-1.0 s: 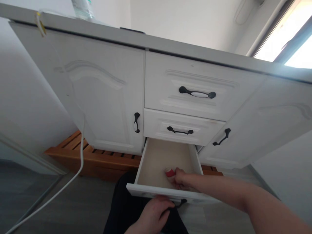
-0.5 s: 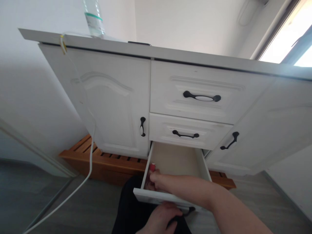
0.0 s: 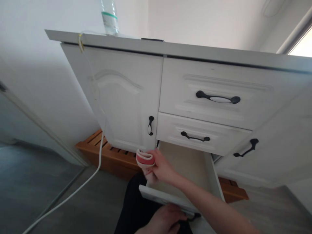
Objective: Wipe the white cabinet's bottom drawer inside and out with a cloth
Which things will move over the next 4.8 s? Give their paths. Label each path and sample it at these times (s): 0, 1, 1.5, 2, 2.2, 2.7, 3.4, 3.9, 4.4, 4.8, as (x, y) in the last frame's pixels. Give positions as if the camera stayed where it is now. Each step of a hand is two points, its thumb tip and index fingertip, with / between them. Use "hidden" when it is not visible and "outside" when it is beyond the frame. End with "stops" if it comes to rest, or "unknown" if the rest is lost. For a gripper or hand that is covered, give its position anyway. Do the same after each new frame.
red and white cloth: (145, 161) outside (230, 186) (209, 160) (191, 155) (155, 143) (197, 157) (203, 180) (175, 151) (152, 152)
white drawer with black handle: (183, 185) (187, 183) (188, 158) (182, 153) stops
left hand: (177, 228)/(188, 222) (176, 225)/(189, 216) (181, 164)/(187, 160) (149, 183)/(155, 175) (144, 185)/(146, 177) stops
right hand: (147, 170)/(143, 162) outside/(280, 232) (230, 188)/(231, 182) (212, 159)/(210, 154) (196, 157)/(191, 151) (147, 150)/(143, 145) (198, 161)/(192, 159) (211, 178)/(201, 173) (181, 154)/(179, 146) (153, 154)/(149, 149)

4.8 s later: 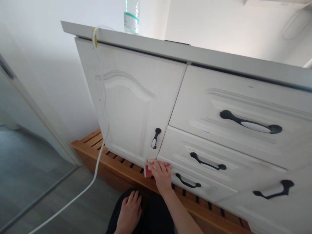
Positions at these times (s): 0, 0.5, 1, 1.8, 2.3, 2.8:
red and white cloth: (152, 168) (160, 164) (154, 162) (204, 221) (156, 171) (166, 182)
right hand: (153, 170)/(149, 163) (159, 170)/(155, 164) (152, 170)/(148, 165) (219, 220)/(205, 206) (156, 175)/(150, 168) (168, 186)/(161, 182)

